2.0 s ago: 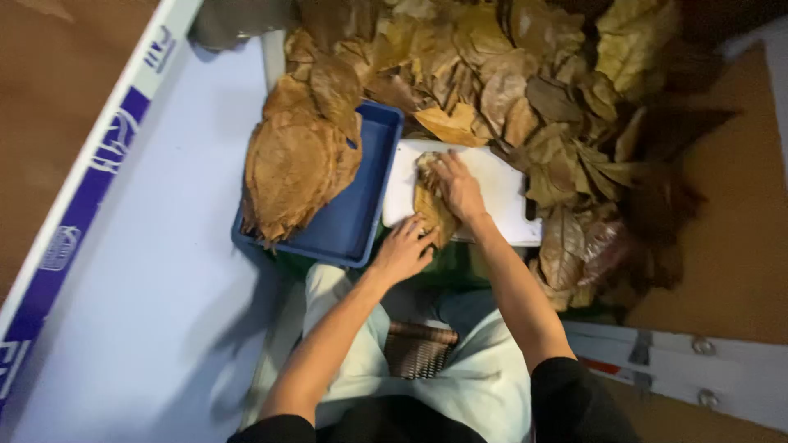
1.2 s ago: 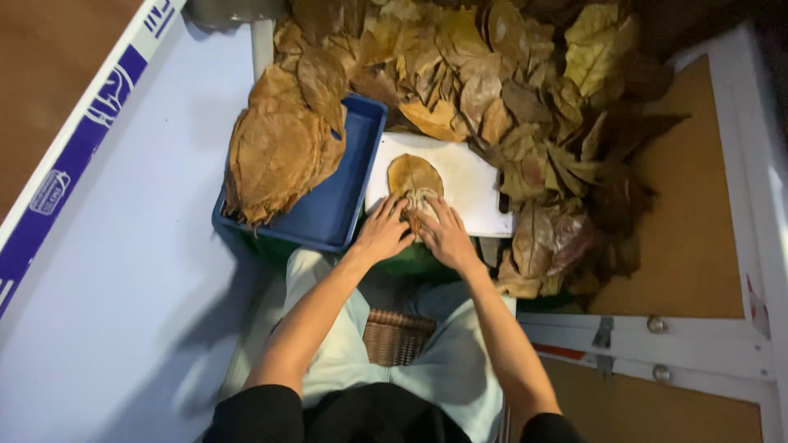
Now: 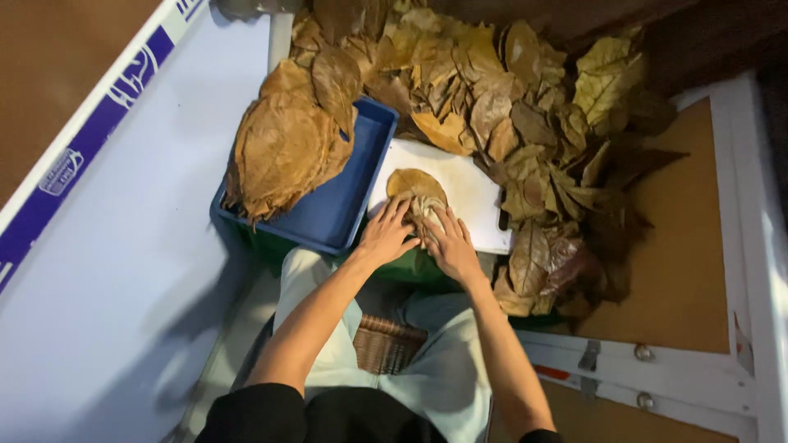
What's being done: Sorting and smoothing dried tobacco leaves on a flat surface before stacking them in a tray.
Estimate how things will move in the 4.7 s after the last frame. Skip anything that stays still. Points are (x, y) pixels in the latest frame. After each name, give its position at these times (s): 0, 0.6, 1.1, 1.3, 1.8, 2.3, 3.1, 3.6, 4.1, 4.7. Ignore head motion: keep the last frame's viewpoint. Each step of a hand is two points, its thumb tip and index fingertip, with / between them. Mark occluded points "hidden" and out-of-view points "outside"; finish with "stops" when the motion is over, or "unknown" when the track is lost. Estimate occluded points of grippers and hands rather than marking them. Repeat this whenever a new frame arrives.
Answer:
brown oval tobacco leaf: (415, 194) (398, 195) (412, 197) (413, 204) (419, 202) (422, 205) (424, 198) (417, 204) (409, 197) (414, 189)
crumpled stained white cloth: (426, 213) (406, 160) (455, 213) (461, 201) (417, 200) (478, 202) (417, 228) (449, 192) (483, 192) (424, 221)
left hand: (420, 241)/(409, 229) (422, 243)/(416, 223) (422, 243)/(421, 219) (414, 235)/(415, 220) (410, 237)/(412, 225) (408, 238)/(416, 223) (394, 248)/(402, 228) (394, 248)/(403, 227) (398, 249)/(407, 224) (395, 258)/(414, 236)
right hand: (425, 242)/(422, 222) (407, 172)/(400, 157) (461, 233)/(451, 218) (464, 215)/(469, 182) (407, 205)/(412, 199) (476, 209)/(485, 185) (412, 243)/(410, 219) (448, 196)/(452, 187) (481, 184)/(499, 172) (424, 234)/(426, 218)

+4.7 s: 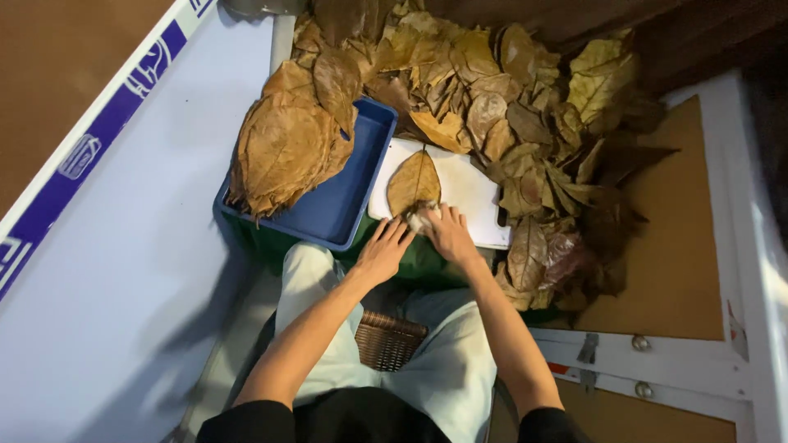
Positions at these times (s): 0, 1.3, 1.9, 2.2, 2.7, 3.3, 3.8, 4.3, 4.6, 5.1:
brown oval tobacco leaf: (414, 186) (411, 196) (413, 208) (408, 205) (426, 214) (420, 212) (430, 214) (429, 213) (429, 212) (428, 204)
crumpled stained white cloth: (424, 218) (435, 214) (412, 171) (416, 160) (457, 207) (451, 207) (486, 225) (433, 191) (468, 201) (446, 204)
left hand: (396, 253)/(414, 232) (401, 254)/(416, 233) (396, 253)/(420, 230) (399, 255)/(413, 238) (412, 225)/(421, 203) (415, 221)/(414, 198) (415, 223)/(414, 206) (407, 227)/(414, 207) (398, 229)/(409, 207) (404, 237)/(408, 227)
right hand: (424, 230)/(425, 215) (430, 217)/(424, 204) (413, 186)/(407, 179) (415, 174)/(410, 165) (449, 216)/(455, 192) (445, 220)/(439, 205) (483, 227)/(484, 209) (428, 206)/(419, 195) (465, 211)/(463, 203) (440, 203)/(455, 184)

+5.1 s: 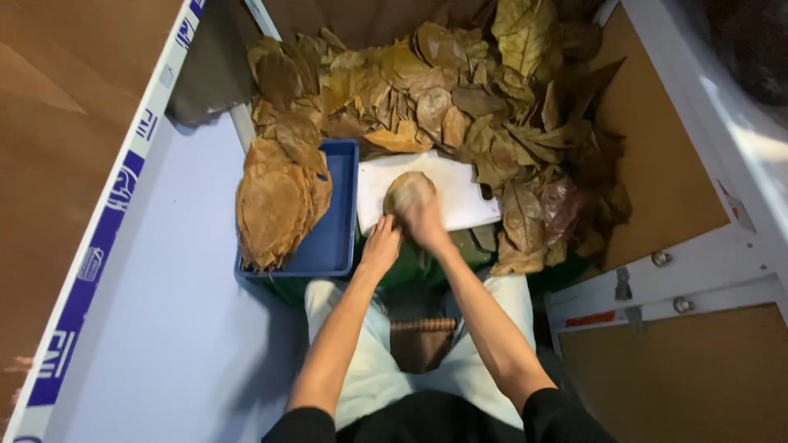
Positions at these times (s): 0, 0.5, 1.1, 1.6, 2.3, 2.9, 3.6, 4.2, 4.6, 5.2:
brown oval tobacco leaf: (408, 204) (396, 215) (399, 207) (397, 201) (389, 211) (387, 210) (395, 209) (380, 207) (376, 211) (392, 214)
crumpled stained white cloth: (410, 197) (394, 188) (432, 201) (390, 211) (378, 172) (390, 202) (406, 179) (388, 197) (365, 172) (399, 183)
right hand: (405, 198)/(410, 177) (394, 200)/(395, 190) (418, 206)/(436, 184) (391, 231)/(382, 219) (382, 186)/(375, 174) (393, 215)/(385, 204) (414, 195)/(401, 173) (390, 208)/(384, 201) (364, 185)/(361, 179) (399, 196)/(397, 180)

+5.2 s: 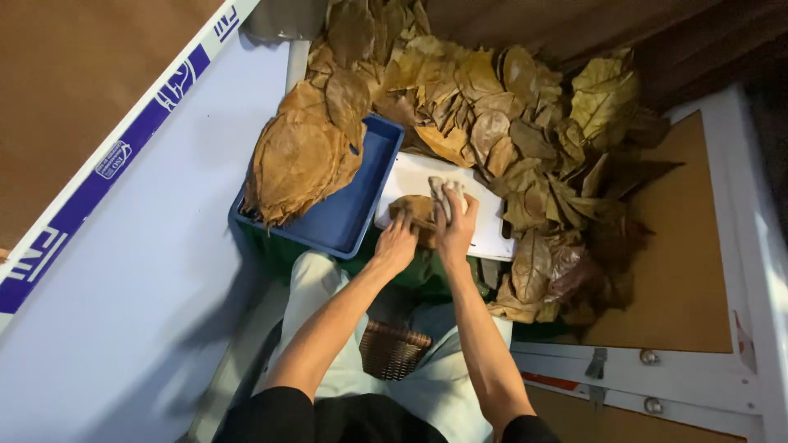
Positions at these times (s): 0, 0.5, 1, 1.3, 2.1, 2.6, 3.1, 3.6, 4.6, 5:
brown oval tobacco leaf: (417, 217) (420, 223) (428, 213) (434, 213) (422, 210) (423, 204) (419, 209) (410, 202) (404, 209) (417, 212)
crumpled stained white cloth: (446, 193) (423, 209) (506, 209) (415, 201) (479, 187) (423, 220) (442, 178) (425, 221) (407, 169) (442, 222)
left hand: (414, 236)/(415, 227) (411, 238)/(410, 222) (411, 241)/(411, 222) (402, 248)/(407, 235) (404, 251)/(411, 229) (392, 257)/(408, 244) (396, 256)/(416, 235) (400, 263)/(414, 244) (404, 258)/(416, 244) (408, 263)/(425, 247)
right hand: (439, 205)/(446, 190) (432, 226)/(426, 210) (510, 223)/(509, 199) (410, 218)/(411, 206) (477, 195)/(479, 177) (421, 242)/(417, 224) (436, 188)/(437, 172) (423, 243)/(419, 225) (415, 173)/(403, 161) (446, 235)/(435, 220)

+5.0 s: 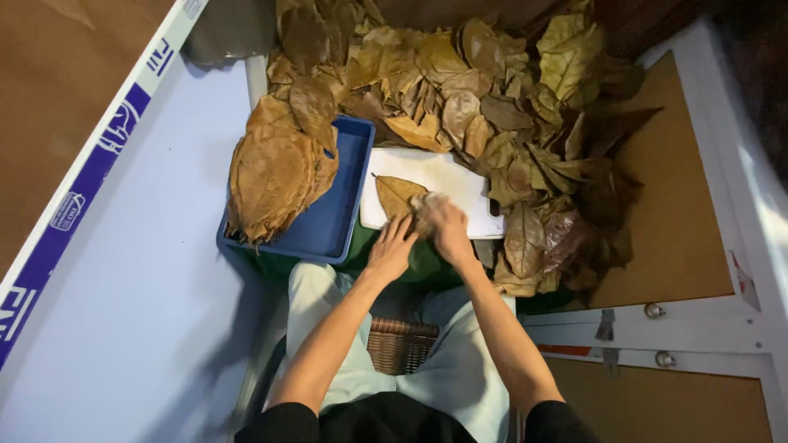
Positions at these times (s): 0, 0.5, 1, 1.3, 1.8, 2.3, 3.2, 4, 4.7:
brown oval tobacco leaf: (401, 202) (397, 206) (396, 204) (424, 214) (436, 214) (438, 209) (416, 192) (422, 190) (407, 198)
crumpled stained white cloth: (427, 208) (404, 185) (401, 167) (449, 191) (427, 194) (493, 192) (432, 168) (466, 210) (470, 212)
left hand: (402, 254)/(415, 235) (406, 247)/(419, 234) (407, 249)/(415, 239) (417, 240)/(424, 216) (403, 234)/(408, 216) (403, 235)/(409, 218) (391, 252)/(399, 225) (407, 221)/(409, 217) (406, 241)/(394, 212)
right hand: (433, 220)/(420, 207) (409, 203)/(394, 191) (403, 170)/(396, 158) (455, 185)/(456, 171) (423, 193)/(426, 186) (495, 186)/(501, 185) (433, 172)/(422, 165) (449, 235)/(456, 210) (454, 236)/(460, 213)

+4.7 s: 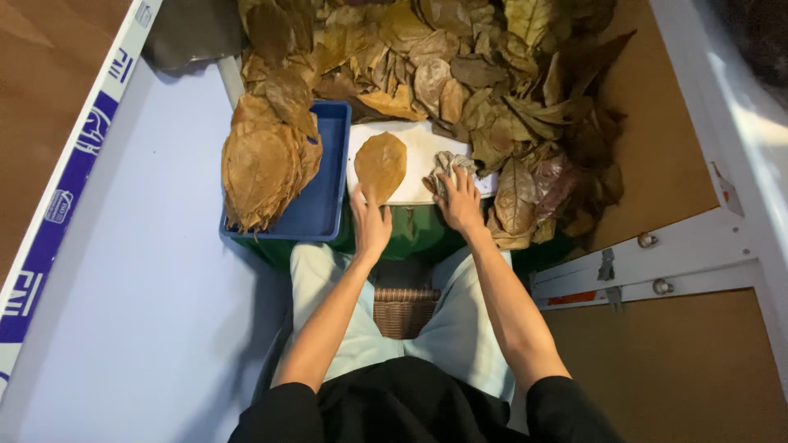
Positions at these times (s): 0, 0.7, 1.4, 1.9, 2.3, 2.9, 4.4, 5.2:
crumpled stained white cloth: (448, 172) (379, 188) (404, 138) (370, 187) (368, 140) (424, 171) (393, 183) (371, 140)
left hand: (387, 209)/(370, 183) (384, 229)/(381, 209) (375, 236)/(381, 205) (371, 231)/(376, 211) (376, 231)/(377, 206) (386, 210)/(388, 191) (388, 221)/(394, 203) (391, 220)/(396, 197)
right hand: (436, 198)/(439, 175) (386, 208)/(370, 192) (405, 145)/(396, 135) (374, 200)/(364, 192) (371, 151)/(361, 140) (432, 177)/(434, 159) (392, 197)/(387, 183) (376, 148)/(365, 135)

